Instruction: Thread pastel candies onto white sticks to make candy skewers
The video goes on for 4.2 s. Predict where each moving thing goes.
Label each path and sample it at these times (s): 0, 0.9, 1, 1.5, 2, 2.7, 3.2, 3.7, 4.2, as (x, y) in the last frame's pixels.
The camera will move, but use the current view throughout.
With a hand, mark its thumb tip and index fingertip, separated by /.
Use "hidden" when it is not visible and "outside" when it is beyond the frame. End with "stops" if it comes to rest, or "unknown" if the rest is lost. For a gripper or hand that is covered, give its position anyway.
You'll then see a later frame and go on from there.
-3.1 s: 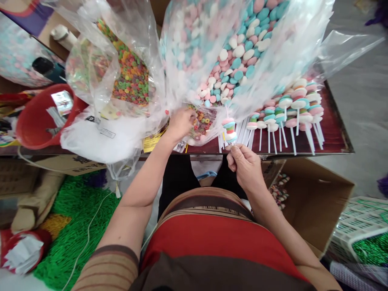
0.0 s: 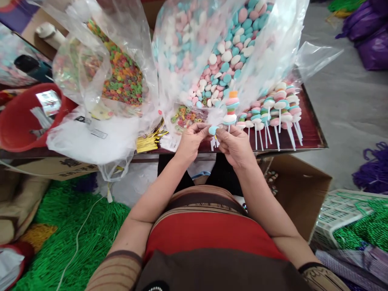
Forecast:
white stick stacked with candies: (231, 112) (221, 114) (223, 120) (208, 144) (208, 143) (215, 146) (210, 142) (208, 136) (258, 112)
orange ring candy: (233, 95) (221, 99) (222, 102) (201, 132) (202, 132) (208, 135) (206, 131) (203, 128) hidden
blue and white macaron candy: (213, 130) (203, 128) (196, 123) (197, 120) (197, 120) (204, 129) (205, 125) hidden hidden
left hand: (214, 123)/(209, 127) (208, 125)/(205, 123) (201, 119)/(197, 120) (198, 116)/(196, 116) (197, 118)/(196, 117) (205, 130)/(203, 125) (201, 127)/(204, 123) unknown
right hand: (213, 126)/(217, 131) (213, 125)/(209, 131) (217, 132)/(212, 140) (211, 154)/(203, 157) (210, 153)/(203, 157) (220, 155)/(213, 161) (209, 152)/(201, 157) (211, 144)/(211, 152) (245, 123)/(245, 124)

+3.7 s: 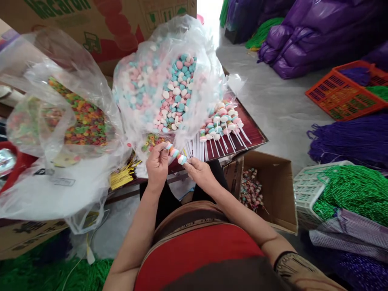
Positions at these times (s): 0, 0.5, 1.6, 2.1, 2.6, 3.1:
white stick stacked with candies: (178, 156) (210, 129) hidden hidden hidden hidden
white skewer stick: hidden hidden hidden hidden (191, 161) (202, 162)
right hand: (181, 163)/(185, 170) (203, 140)/(205, 140) (205, 158)/(204, 154) (199, 155)/(199, 152) (187, 154)/(187, 155) (200, 169)/(197, 168)

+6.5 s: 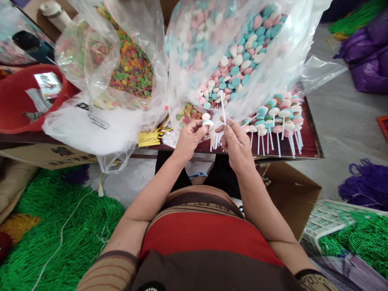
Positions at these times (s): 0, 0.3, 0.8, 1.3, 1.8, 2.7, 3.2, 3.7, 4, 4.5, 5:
white skewer stick: (223, 110) (213, 134) (211, 138) (219, 140) (236, 125) (231, 127) (220, 133) (207, 133) (210, 135) (210, 136) (215, 134)
blue and white macaron candy: (208, 124) (203, 123) (204, 122) (216, 130) (235, 131) (232, 134) (221, 137) (209, 138) (212, 139) (211, 140) (217, 140)
red and green ring candy: hidden hidden hidden hidden hidden hidden hidden hidden (203, 122) (204, 122) (215, 136)
left hand: (212, 122)/(208, 124) (206, 119)/(203, 120) (206, 120)/(204, 120) (218, 132)/(219, 131) (196, 118)/(201, 119) (192, 127)/(195, 129) (194, 117)/(194, 117) (201, 118)/(198, 116) (206, 120)/(200, 119) (206, 121)/(200, 121) (216, 135)/(216, 139)
right hand: (223, 124)/(213, 120) (216, 151)/(208, 141) (218, 153)/(207, 149) (216, 147)/(213, 152) (232, 135)/(225, 139) (229, 140)/(222, 143) (220, 144)/(213, 147) (210, 147)/(203, 150) (212, 145)/(205, 150) (211, 147)/(204, 152) (215, 140)/(211, 148)

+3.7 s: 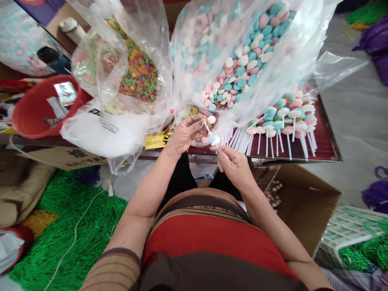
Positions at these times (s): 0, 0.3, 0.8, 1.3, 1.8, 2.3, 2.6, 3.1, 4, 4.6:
white skewer stick: (212, 136) (215, 137) (215, 138) (220, 136) (237, 129) (241, 129) (238, 129) (237, 129) (245, 116) (236, 117)
blue and white macaron candy: (215, 141) (218, 141) (217, 142) (223, 143) (238, 137) (241, 137) (238, 138) (237, 137) (245, 123) (236, 123)
red and green ring candy: hidden (208, 124) (209, 125) (220, 139) (237, 131) (241, 130) (238, 131) (237, 131) (244, 117) (236, 117)
blue and white macaron candy: (212, 120) (212, 120) (212, 120) (212, 120) (212, 120) (212, 119) (213, 95) (213, 104) (225, 126) (223, 136)
left hand: (206, 121)/(203, 119) (211, 123)/(205, 121) (211, 124)/(205, 123) (221, 137)/(222, 141) (200, 116)/(203, 118) (209, 120)/(212, 121) (215, 99)/(216, 95) (210, 107)/(211, 106) (231, 131)/(216, 125) (227, 135)/(222, 134)
right hand: (215, 149)/(208, 152) (217, 148)/(210, 152) (216, 150)/(209, 154) (220, 143)/(217, 150) (234, 140)/(228, 146) (238, 140)/(230, 146) (236, 140)/(228, 147) (235, 140)/(227, 148) (236, 131)/(230, 133) (232, 132)/(226, 133)

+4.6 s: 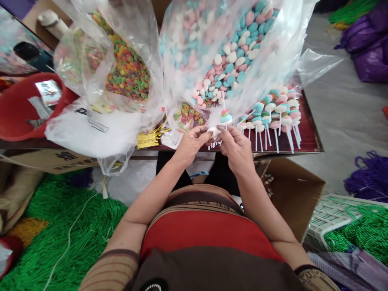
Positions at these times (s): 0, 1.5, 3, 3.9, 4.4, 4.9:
white skewer stick: (225, 113) (218, 139) (226, 134) (267, 145) (273, 141) (250, 141)
blue and white macaron candy: (226, 120) (218, 142) (226, 139) (267, 151) (272, 146) (249, 148)
red and green ring candy: (225, 113) (217, 138) (226, 134) (267, 146) (272, 142) (250, 141)
blue and white macaron candy: (213, 132) (215, 132) (234, 121) (304, 132) (310, 127) (269, 131)
left hand: (218, 131)/(213, 130) (213, 142)/(221, 132) (202, 106)/(203, 108) (345, 32)/(347, 40) (341, 32)/(343, 36) (198, 117)/(200, 120)
right hand: (221, 128)/(217, 130) (216, 144)/(215, 154) (227, 141)/(217, 150) (272, 152)/(251, 159) (272, 150)/(254, 154) (246, 153)/(236, 158)

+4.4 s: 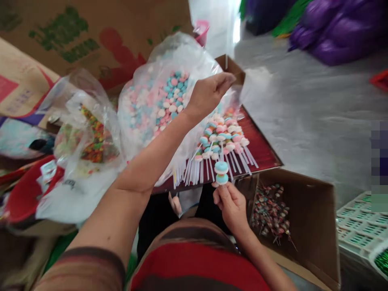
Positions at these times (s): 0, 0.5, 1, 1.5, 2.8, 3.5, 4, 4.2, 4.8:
white skewer stick: (221, 173) (197, 181) (178, 184) (167, 185) (173, 181) (186, 173) (183, 174) (179, 171) (164, 156)
blue and white macaron candy: (222, 179) (198, 188) (181, 189) (171, 190) (174, 186) (188, 177) (185, 180) (181, 176) (167, 161)
red and green ring candy: (221, 174) (197, 181) (178, 184) (168, 186) (173, 181) (186, 173) (184, 175) (180, 172) (164, 156)
blue and white macaron candy: (221, 167) (196, 174) (176, 178) (165, 181) (171, 177) (185, 168) (182, 169) (178, 167) (162, 152)
yellow ring candy: hidden hidden hidden (158, 167) (166, 175) (184, 162) (180, 164) (175, 161) (159, 146)
pink macaron candy: hidden hidden hidden hidden hidden hidden hidden (159, 141) (160, 168)
left hand: (227, 85)/(233, 85) (163, 161)/(166, 162) (163, 161)/(162, 160) (156, 164)/(159, 166) (161, 179)/(170, 172) (161, 144)/(163, 144) (165, 149)/(170, 147) (160, 143)/(162, 139) (161, 170)/(164, 162)
right hand: (219, 184)/(211, 189) (193, 194)/(192, 199) (177, 196)/(178, 198) (168, 197)/(169, 201) (169, 191)/(174, 196) (182, 183)/(183, 184) (181, 185)/(182, 189) (176, 182)/(180, 185) (159, 170)/(166, 168)

